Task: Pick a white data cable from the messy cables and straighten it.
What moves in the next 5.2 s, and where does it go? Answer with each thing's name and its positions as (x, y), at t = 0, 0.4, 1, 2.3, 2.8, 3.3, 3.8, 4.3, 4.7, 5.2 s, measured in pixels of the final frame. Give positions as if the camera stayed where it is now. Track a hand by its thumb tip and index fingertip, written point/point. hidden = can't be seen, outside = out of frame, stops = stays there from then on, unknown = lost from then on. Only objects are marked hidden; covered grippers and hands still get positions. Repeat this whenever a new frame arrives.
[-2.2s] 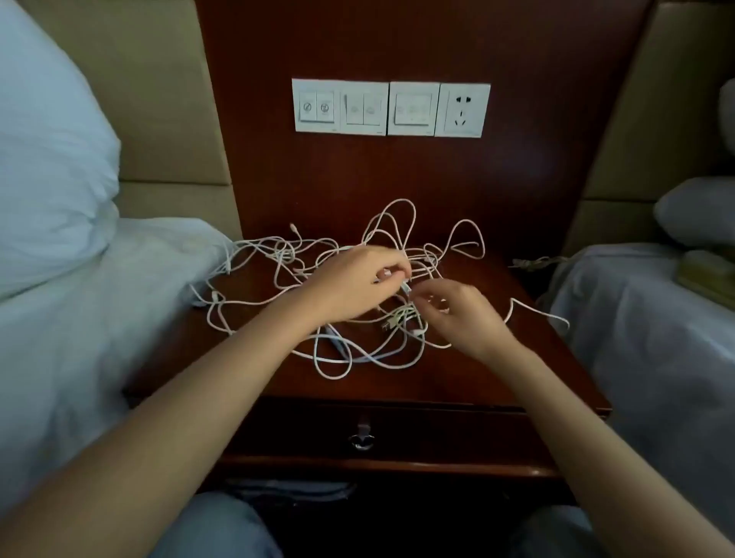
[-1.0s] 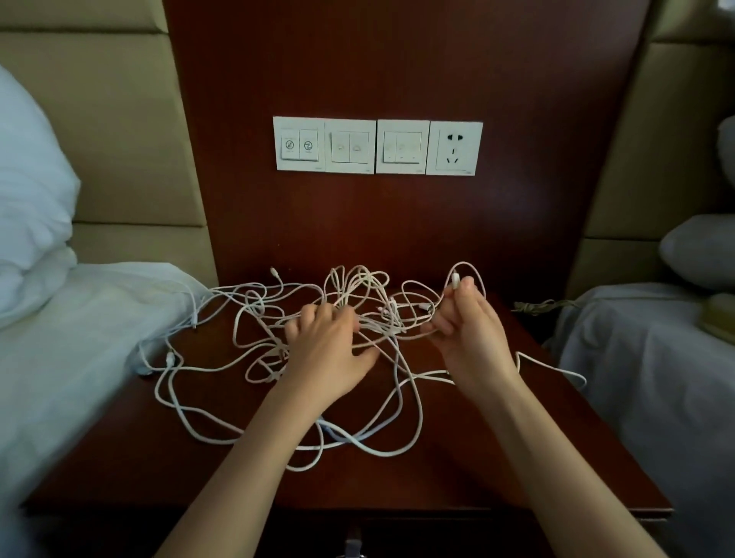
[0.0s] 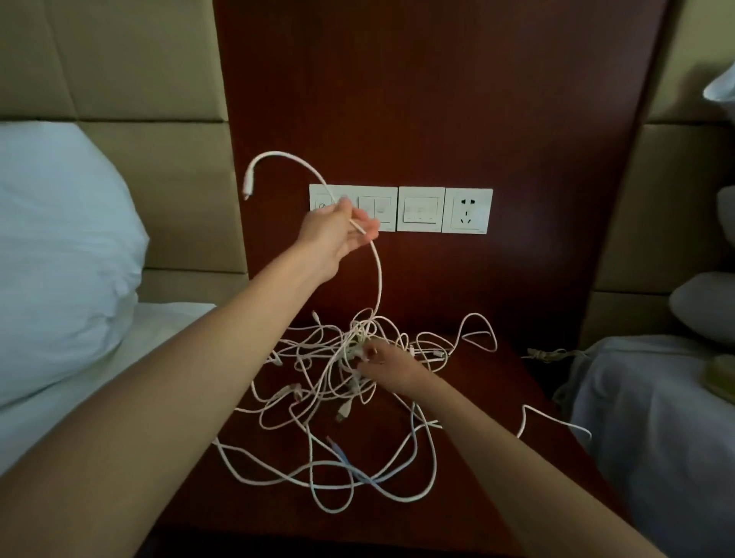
white data cable: (377, 265) (393, 265) (399, 292) (395, 310) (377, 199) (402, 225) (422, 230) (390, 253) (337, 178) (343, 234)
tangled bunch of cables: (345, 380) (342, 386) (342, 386) (340, 375) (315, 359) (335, 378) (330, 364) (328, 337) (327, 336) (328, 360)
left hand: (346, 200)/(365, 220) (339, 208)/(363, 211) (376, 340)/(376, 303) (335, 339)/(333, 349) (342, 198)/(343, 200) (356, 331)/(354, 344) (296, 267)/(298, 297) (293, 228)/(296, 246) (273, 155)/(291, 159) (308, 263)/(312, 247)
right hand: (359, 366)/(359, 351) (364, 312)/(367, 302) (413, 270)/(390, 286) (417, 320)/(399, 329) (364, 259)/(361, 254) (389, 219)/(376, 230) (437, 217)/(420, 224) (405, 253)/(392, 265) (354, 241)/(343, 253) (328, 261)/(321, 270)

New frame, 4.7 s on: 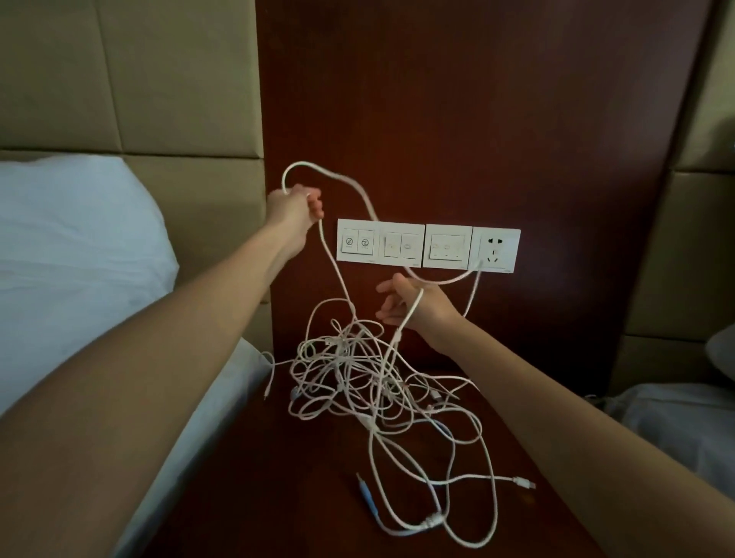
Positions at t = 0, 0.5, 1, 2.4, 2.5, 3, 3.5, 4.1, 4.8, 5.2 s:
white data cable: (373, 219) (378, 274) (389, 255) (404, 194) (394, 206) (394, 241) (469, 236) (396, 224) (430, 258) (454, 248)
tangled bunch of cables: (362, 380) (359, 403) (382, 404) (372, 404) (372, 404) (378, 413) (375, 400) (377, 407) (390, 410) (384, 408)
left hand: (311, 195)/(329, 200) (340, 301)/(344, 284) (381, 336)/(390, 343) (369, 212)/(384, 226) (371, 220)/(386, 235) (381, 351)/(383, 362) (344, 295)/(351, 313) (350, 141)/(375, 154) (369, 301)/(369, 316) (344, 255)/(346, 274)
right hand: (388, 280)/(376, 292) (361, 299)/(355, 309) (377, 260)/(367, 274) (371, 280)/(371, 287) (365, 294)/(360, 313) (371, 237)/(357, 249) (486, 221)/(466, 228) (365, 301)/(363, 308) (435, 243)/(427, 255) (478, 232)/(469, 242)

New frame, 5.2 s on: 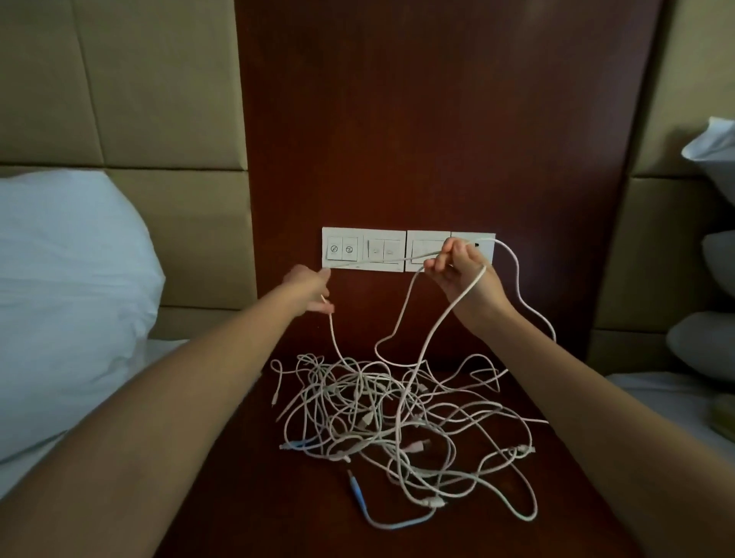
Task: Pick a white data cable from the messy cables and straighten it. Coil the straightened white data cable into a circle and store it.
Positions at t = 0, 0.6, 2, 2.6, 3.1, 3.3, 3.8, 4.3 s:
white data cable: (431, 253) (398, 252) (379, 247) (421, 278) (452, 326) (453, 326) (460, 295) (433, 407)
tangled bunch of cables: (373, 414) (373, 414) (373, 414) (362, 402) (377, 442) stops
left hand: (328, 262)/(330, 281) (399, 213)/(403, 216) (363, 248)/(380, 264) (317, 279)/(326, 271) (387, 392)/(388, 346) (405, 414)/(401, 376) (369, 381)/(369, 414) (377, 419)/(383, 433)
right hand: (452, 239)/(443, 248) (357, 310)/(353, 320) (375, 292)/(374, 300) (431, 281)/(422, 284) (450, 339)/(450, 343) (447, 331)/(448, 344) (492, 311)/(483, 326) (476, 488)/(454, 365)

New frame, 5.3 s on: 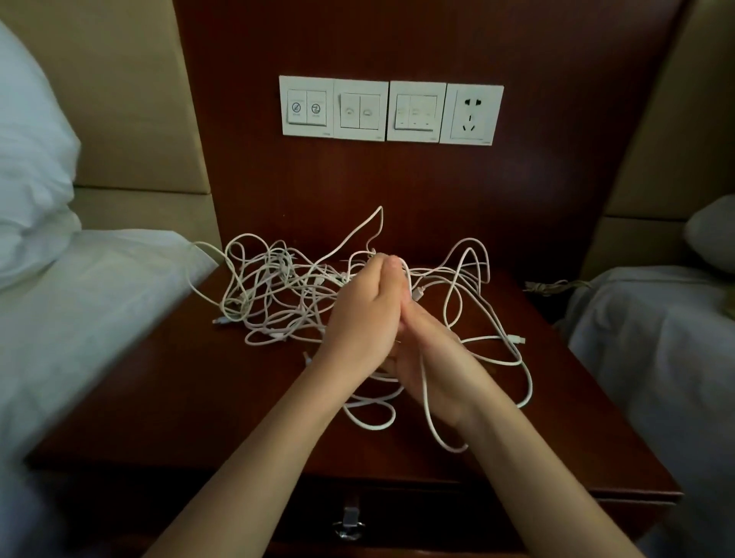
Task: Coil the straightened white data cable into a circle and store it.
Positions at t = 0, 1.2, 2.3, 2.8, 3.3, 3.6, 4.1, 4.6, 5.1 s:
white data cable: (420, 357) (455, 311) (439, 327) (443, 339) (423, 346) (427, 313) (434, 314) (478, 303) (497, 311)
left hand: (395, 256)/(408, 291) (413, 307)/(422, 333) (419, 330)/(408, 357) (424, 291)/(425, 309) (412, 294)/(393, 285) (382, 286)/(397, 280) (409, 300)/(426, 255) (435, 348)/(437, 343) (424, 339)/(453, 335)
right hand: (390, 288)/(354, 302) (496, 254)/(461, 290) (549, 264)/(491, 287) (414, 279)/(365, 318) (371, 341)/(352, 343) (410, 295)/(381, 313) (445, 269)/(383, 286) (523, 260)/(472, 262) (558, 266)/(504, 269)

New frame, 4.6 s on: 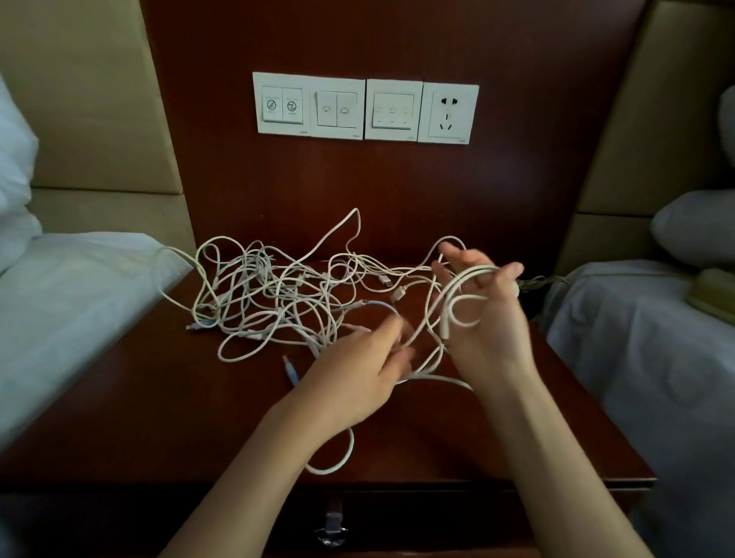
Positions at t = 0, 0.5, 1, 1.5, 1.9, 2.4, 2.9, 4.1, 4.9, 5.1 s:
white data cable: (457, 299) (476, 307) (433, 346) (416, 349) (400, 358) (397, 351) (397, 318) (457, 305) (444, 330) (421, 355)
left hand: (416, 346)/(418, 341) (404, 337)/(433, 333) (464, 357)/(423, 337) (412, 325)/(403, 306) (400, 307)/(392, 320) (407, 292)/(380, 331) (366, 302)/(381, 290) (375, 326)/(367, 350) (421, 360)/(427, 366) (442, 358)/(422, 340)
right hand: (500, 256)/(450, 258) (534, 261)/(482, 265) (408, 284)/(397, 323) (395, 332)/(363, 332) (369, 319)/(334, 334) (361, 337)/(349, 340) (408, 279)/(354, 303) (491, 277)/(457, 256) (465, 272)/(428, 286) (423, 276)/(388, 313)

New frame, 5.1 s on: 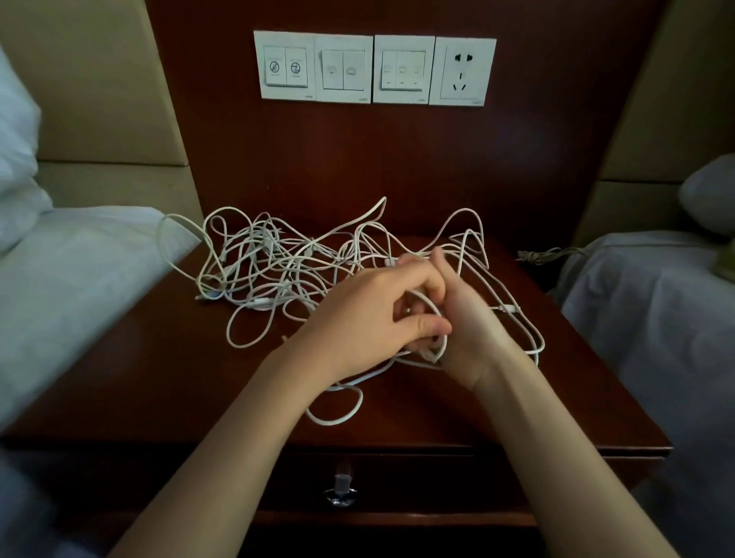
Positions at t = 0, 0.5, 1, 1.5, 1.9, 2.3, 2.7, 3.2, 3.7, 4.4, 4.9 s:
white data cable: (431, 322) (405, 326) (404, 302) (426, 299) (429, 306) (423, 299) (434, 297) (480, 268) (511, 255) (489, 279) (435, 303)
left hand: (452, 324)/(432, 306) (429, 306)/(386, 295) (392, 246)/(402, 261) (409, 253)/(422, 254) (428, 256)/(435, 256) (415, 249)/(410, 255) (398, 233)/(422, 249) (370, 251)/(381, 252) (403, 277)/(411, 279) (435, 334)/(459, 342) (464, 306)/(403, 289)
right hand: (434, 242)/(397, 280) (387, 234)/(356, 323) (389, 277)/(369, 297) (417, 249)/(368, 274) (381, 280)/(374, 303) (390, 267)/(358, 271) (415, 247)/(376, 269) (502, 216)/(434, 243) (556, 224)/(498, 200) (521, 228)/(476, 228) (419, 243)/(395, 269)

